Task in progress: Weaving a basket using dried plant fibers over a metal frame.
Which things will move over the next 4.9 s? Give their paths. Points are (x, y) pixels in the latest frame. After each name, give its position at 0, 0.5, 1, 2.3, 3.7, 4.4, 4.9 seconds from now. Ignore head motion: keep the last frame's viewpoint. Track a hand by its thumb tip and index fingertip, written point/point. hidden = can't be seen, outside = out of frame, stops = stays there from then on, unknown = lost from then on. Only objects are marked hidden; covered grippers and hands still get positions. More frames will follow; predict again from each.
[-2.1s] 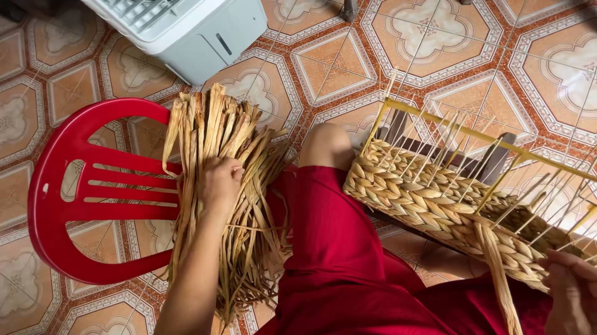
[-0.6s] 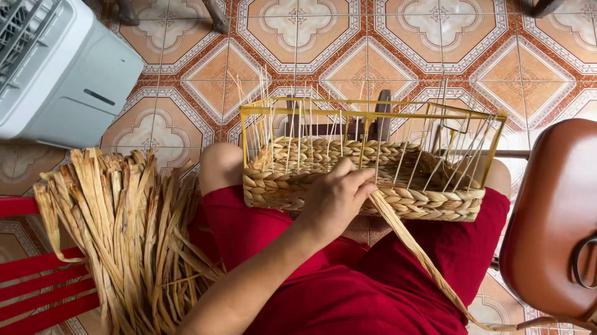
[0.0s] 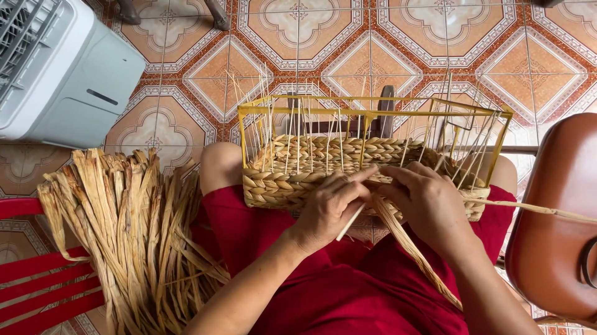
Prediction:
woven basket with yellow metal frame: (368, 163) (367, 163) (367, 163) (364, 158) (359, 161) (356, 161) (351, 160)
dried fiber strand: (522, 207) (508, 218) (534, 253) (432, 252) (422, 214) (418, 218) (466, 193)
long dried fiber strand: (415, 253) (384, 221) (464, 152) (439, 192) (540, 216) (549, 274) (573, 201)
left hand: (368, 200)/(369, 190) (383, 182)/(383, 174) (379, 184)/(377, 177) (374, 170)/(371, 164) (403, 181)/(404, 182) (404, 194)/(406, 157) (402, 187)/(398, 177)
right hand: (383, 189)/(387, 173) (398, 230)/(405, 216) (400, 175)/(398, 167) (471, 224)/(468, 198) (445, 210)/(446, 182) (432, 237)/(439, 217) (430, 187)/(425, 178)

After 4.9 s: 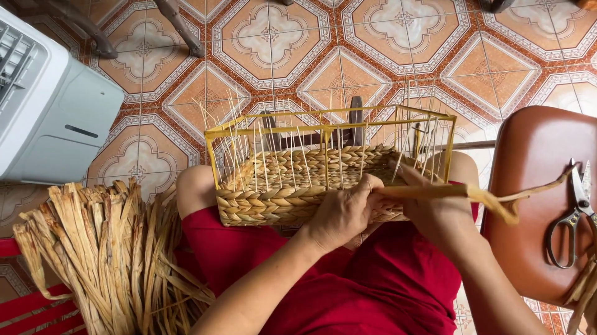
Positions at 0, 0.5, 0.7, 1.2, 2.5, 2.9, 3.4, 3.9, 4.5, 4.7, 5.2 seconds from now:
woven basket with yellow metal frame: (328, 169) (328, 167) (328, 167) (323, 170) (325, 173) (324, 171) (319, 172) stops
dried fiber strand: (438, 192) (418, 193) (419, 199) (418, 199) (436, 243) (432, 242) (461, 176) (455, 164) (437, 230) (443, 234) (461, 186)
long dried fiber strand: (532, 191) (408, 212) (410, 214) (393, 217) (428, 189) (428, 196) (427, 202) (417, 210) (430, 193) (450, 198) (438, 201)
left hand: (379, 192)/(374, 182) (387, 186)/(389, 185) (393, 191)/(398, 184) (377, 189)/(383, 164) (403, 190)/(411, 182) (387, 178)/(385, 175) (416, 198)/(405, 188) (396, 180)/(395, 176) (411, 185)/(407, 183) (399, 181)/(393, 170) (422, 197)/(413, 185)
right hand: (405, 189)/(400, 181) (431, 207)/(430, 179) (432, 209)/(434, 193) (412, 232)/(420, 221) (444, 205)/(446, 179) (456, 209)/(458, 203) (442, 210)/(440, 189) (456, 187)/(444, 186) (446, 206)/(448, 197) (452, 210)/(463, 195) (438, 205)/(441, 194)

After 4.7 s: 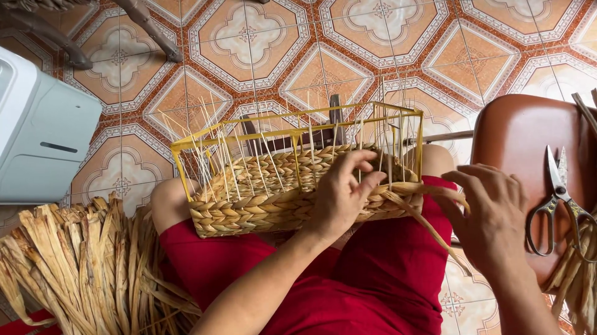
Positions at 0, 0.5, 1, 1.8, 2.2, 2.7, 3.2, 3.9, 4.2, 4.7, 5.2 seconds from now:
woven basket with yellow metal frame: (298, 173) (297, 177) (298, 177) (295, 177) (297, 175) (297, 177) (296, 176) (301, 176) (300, 176) (303, 173) (298, 139)
dried fiber strand: (429, 228) (443, 178) (448, 158) (426, 217) (461, 180) (452, 123) (440, 81) (448, 214) (440, 195) (457, 164) (284, 49)
long dried fiber strand: (434, 191) (422, 195) (410, 199) (486, 182) (475, 198) (509, 197) (439, 208) (500, 177) (506, 183) (523, 189) (280, 108)
left hand: (381, 178)/(375, 167) (405, 192)/(395, 181) (394, 179)/(392, 177) (387, 191)/(383, 172) (421, 197)/(413, 180) (410, 192)/(403, 189) (408, 173)/(404, 183) (406, 180)/(410, 171) (419, 190)/(420, 176) (429, 163)/(427, 151) (242, 119)/(222, 96)
right hand: (437, 203)/(447, 187) (420, 200)/(422, 188) (425, 182)/(418, 178) (449, 209)/(450, 196) (494, 203)/(496, 193) (407, 173)/(405, 158) (417, 165)/(407, 154) (523, 173)/(488, 164) (458, 203)/(451, 191) (439, 169)/(439, 154) (483, 158)/(448, 130)

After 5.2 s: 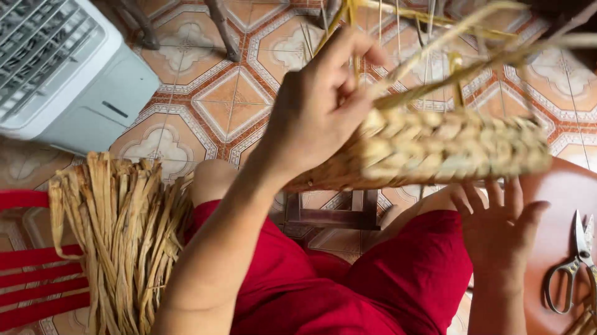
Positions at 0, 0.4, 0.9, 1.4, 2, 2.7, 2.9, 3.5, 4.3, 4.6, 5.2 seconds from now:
woven basket with yellow metal frame: (415, 116) (372, 204) (355, 209) (351, 225) (365, 205) (371, 210) (359, 217) (375, 219) (369, 222) (374, 222) (375, 220)
dried fiber strand: (438, 42) (349, 206) (317, 283) (300, 215) (344, 241) (335, 243) (322, 251) (340, 253) (397, 286) (401, 302) hidden
long dried fiber strand: (494, 61) (310, 294) (323, 304) (297, 334) (300, 299) (301, 302) (301, 302) (324, 302) (320, 314) hidden hidden
thick dried fiber strand: hidden hidden hidden hidden hidden (166, 175) (126, 148) (336, 329) (415, 313) (443, 323) (390, 312)
left hand: (371, 88)/(372, 63) (275, 221)/(279, 198) (286, 232)/(283, 226) (288, 225)/(291, 220) (289, 225)/(303, 213) (162, 196)/(167, 194) (127, 173)/(133, 173) (300, 237)/(297, 224) (292, 250)/(285, 250) (299, 248)/(294, 245) (316, 250)/(318, 242)
right hand: (535, 198)/(502, 169) (477, 246)/(443, 224) (390, 273)/(382, 261) (286, 265)/(283, 250) (375, 258)/(373, 246) (379, 277)/(372, 264) (377, 274)/(380, 242) (390, 307)/(386, 292) (315, 245)/(313, 230) (308, 245)/(317, 227) (350, 270)/(346, 242)

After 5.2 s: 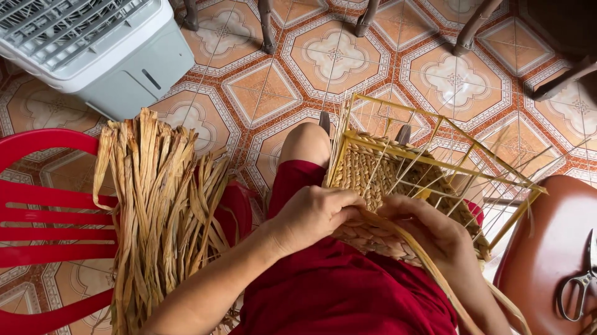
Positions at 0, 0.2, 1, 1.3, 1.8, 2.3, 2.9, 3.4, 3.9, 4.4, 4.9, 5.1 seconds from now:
thick dried fiber strand: (429, 265) (417, 267) (390, 226) (410, 226) (464, 189) (465, 233) (413, 241) (418, 217) (392, 210) (413, 233) (442, 240) (414, 235)
left hand: (356, 214)/(360, 204) (348, 208)/(350, 200) (359, 206)/(365, 204) (350, 208)/(354, 180) (369, 215)/(360, 204) (371, 207)/(372, 202) (358, 194)/(355, 192) (387, 220)/(378, 220) (376, 212)/(375, 205) (395, 218)/(398, 215) (392, 220)/(385, 205) (400, 218)/(394, 201)
right hand: (390, 231)/(385, 207) (379, 210)/(377, 189) (408, 239)/(409, 224) (380, 264)/(392, 240) (397, 237)/(391, 222) (389, 242)/(387, 224) (407, 264)/(425, 241) (435, 251)/(430, 235) (402, 232)/(398, 224) (417, 241)/(427, 230) (394, 273)/(402, 251) (431, 258)/(427, 239)

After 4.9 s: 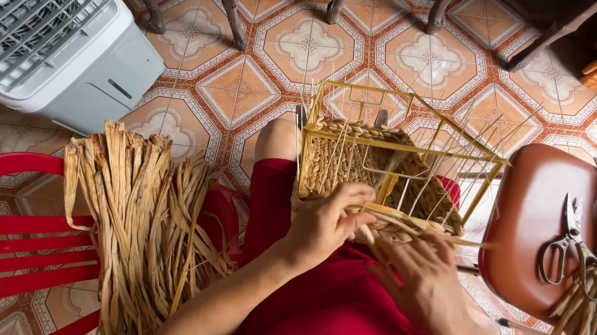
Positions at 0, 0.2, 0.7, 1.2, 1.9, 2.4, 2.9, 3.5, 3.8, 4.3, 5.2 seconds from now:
thick dried fiber strand: (420, 226) (394, 224) (479, 146) (403, 261) (358, 193) (440, 222) (470, 246) (494, 251) (509, 263) (410, 249) (424, 268)
left hand: (370, 212)/(362, 197) (378, 208)/(371, 192) (375, 243)/(367, 238) (379, 209)/(374, 214) (320, 171)/(315, 166) (315, 159)/(314, 154) (367, 253)/(363, 205) (376, 235)/(397, 210) (389, 221)/(397, 213) (390, 222)/(391, 206) (403, 213)/(400, 205)
right hand: (379, 264)/(385, 241) (413, 245)/(406, 226) (377, 222)/(388, 207) (401, 205)/(400, 193) (435, 219)/(426, 209) (504, 236)/(493, 233) (533, 262)/(513, 263) (457, 280)/(448, 255) (440, 255)/(426, 234) (411, 221)/(409, 211) (434, 246)/(444, 234)

